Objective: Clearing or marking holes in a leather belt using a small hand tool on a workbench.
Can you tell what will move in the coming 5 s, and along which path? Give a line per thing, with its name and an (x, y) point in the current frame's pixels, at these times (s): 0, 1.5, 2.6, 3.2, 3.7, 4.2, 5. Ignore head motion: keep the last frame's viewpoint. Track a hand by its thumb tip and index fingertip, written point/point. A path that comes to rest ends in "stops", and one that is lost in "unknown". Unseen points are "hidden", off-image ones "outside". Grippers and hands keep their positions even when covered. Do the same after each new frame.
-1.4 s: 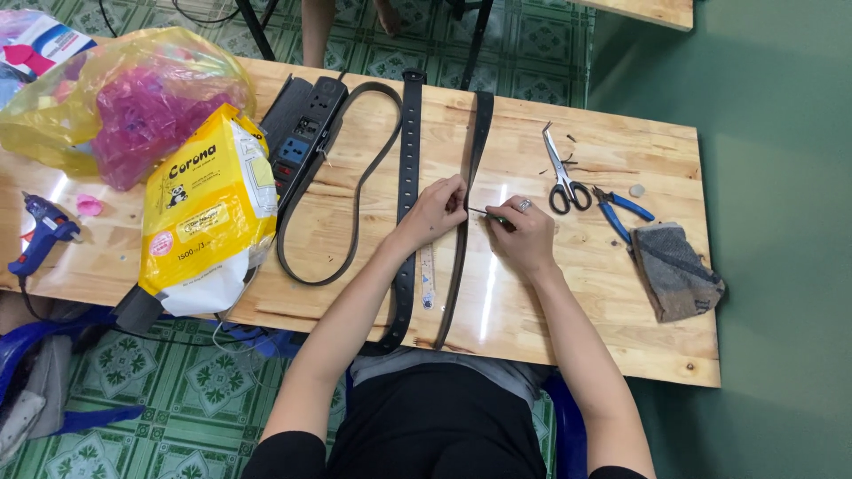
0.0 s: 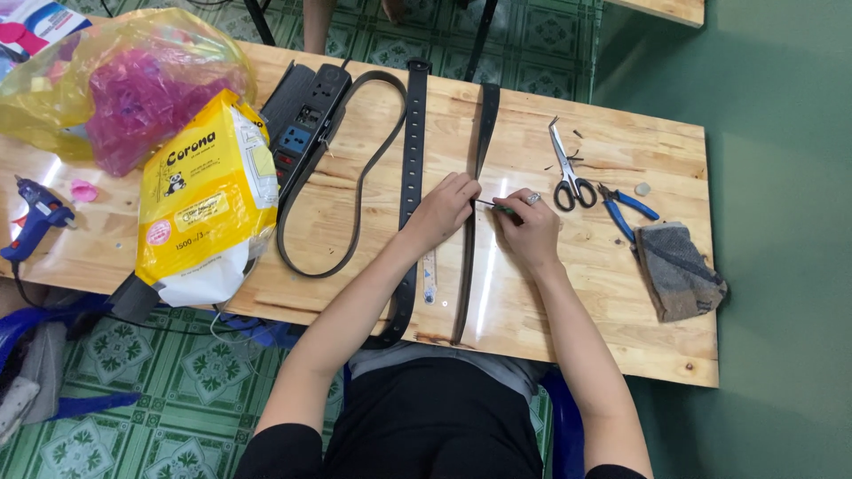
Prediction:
small screwdriver-like hand tool: (502, 209) (492, 222) (485, 221) (486, 230) (487, 229) (498, 220) (496, 221)
left hand: (468, 202)/(476, 199) (470, 212)/(480, 213) (464, 211)/(482, 196) (464, 210)/(482, 203) (453, 185)/(469, 187) (475, 207)/(482, 201) (475, 201)/(475, 200)
right hand: (497, 207)/(496, 202) (487, 217)/(484, 218) (483, 220)/(480, 220) (481, 226)/(482, 229) (481, 223)/(481, 223) (490, 215)/(490, 214) (488, 216)/(487, 215)

